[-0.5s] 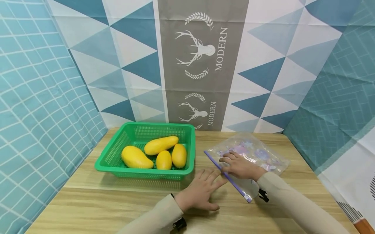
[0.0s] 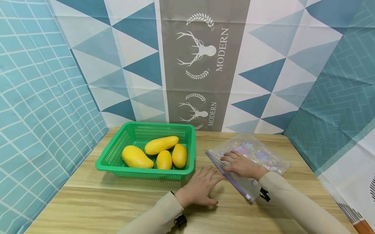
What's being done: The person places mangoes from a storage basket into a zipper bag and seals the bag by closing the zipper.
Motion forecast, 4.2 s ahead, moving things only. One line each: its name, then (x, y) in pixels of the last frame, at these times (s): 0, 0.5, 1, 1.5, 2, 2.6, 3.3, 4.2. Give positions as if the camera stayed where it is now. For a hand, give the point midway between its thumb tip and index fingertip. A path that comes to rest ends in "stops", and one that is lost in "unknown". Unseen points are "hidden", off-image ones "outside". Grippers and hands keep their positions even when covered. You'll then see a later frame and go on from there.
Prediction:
clear zipper bag with purple zipper: (249, 162) (250, 163) (249, 166) (248, 170) (247, 172) (243, 172) (241, 173) (240, 175)
left hand: (219, 191) (218, 186) (222, 182) (219, 172) (215, 170) (208, 168) (201, 168) (199, 166)
right hand: (224, 172) (228, 166) (228, 162) (231, 158) (232, 157) (236, 154) (243, 153) (248, 156)

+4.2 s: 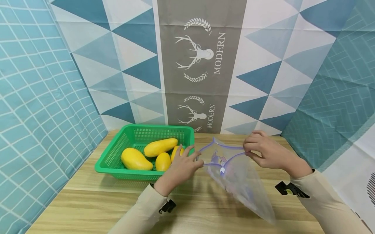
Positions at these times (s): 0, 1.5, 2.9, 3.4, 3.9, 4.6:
left hand: (198, 167) (203, 175) (193, 159) (179, 155) (163, 154) (144, 152)
right hand: (245, 156) (238, 161) stops

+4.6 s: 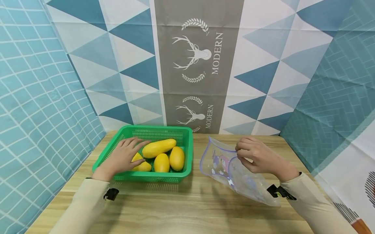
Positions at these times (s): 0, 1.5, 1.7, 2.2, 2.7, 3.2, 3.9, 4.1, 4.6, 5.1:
large curved yellow mango: (135, 161) (137, 160) (137, 161) (138, 160) (139, 159) (138, 158) (137, 154) (138, 153) (140, 150) (141, 151)
left hand: (142, 153) (129, 157) (130, 158) (130, 160) (130, 160) (130, 159) (128, 154) (129, 153) (131, 151) (133, 152)

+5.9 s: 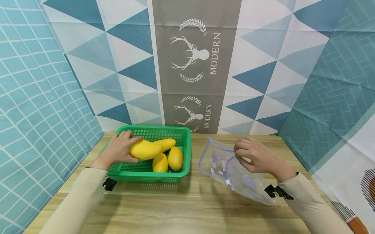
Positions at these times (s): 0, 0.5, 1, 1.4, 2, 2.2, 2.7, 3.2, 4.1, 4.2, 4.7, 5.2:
large curved yellow mango: (145, 150) (157, 148) (173, 150) (182, 153) (193, 157) (195, 158) (200, 160) (204, 162) (203, 169) (204, 172) (205, 170) (208, 171)
left hand: (136, 150) (149, 148) (164, 151) (174, 154) (186, 158) (188, 159) (194, 160) (199, 164) (201, 175) (201, 175) (203, 173) (203, 172)
right hand: (235, 159) (235, 159) (234, 157) (232, 157) (230, 157) (230, 157) (227, 159) stops

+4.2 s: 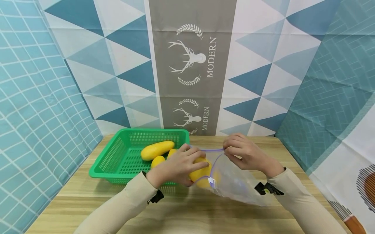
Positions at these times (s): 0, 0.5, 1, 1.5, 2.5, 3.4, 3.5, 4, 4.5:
clear zipper bag with purple zipper: (229, 175) (229, 176) (229, 178) (231, 183) (231, 183) (226, 173) (225, 172) (223, 171) (222, 171)
large curved yellow mango: (202, 172) (203, 170) (206, 172) (222, 182) (229, 183) (226, 173) (225, 172) stops
left hand: (199, 176) (200, 174) (201, 173) (200, 171) (196, 167) (194, 156) (194, 154) (192, 153) (185, 149)
right hand: (223, 157) (222, 158) (221, 158) (222, 158) (229, 154) (223, 150) stops

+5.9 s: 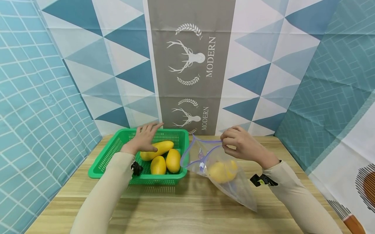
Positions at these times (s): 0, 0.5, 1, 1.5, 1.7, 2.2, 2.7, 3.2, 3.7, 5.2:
long slender yellow mango: (157, 150) (157, 150) (157, 150) (158, 149) (158, 149) (158, 149) (159, 146) (162, 138) (165, 133) (177, 143)
left hand: (156, 137) (156, 138) (159, 142) (160, 146) (159, 146) (158, 148) (159, 143) (162, 136) (165, 133) (176, 147)

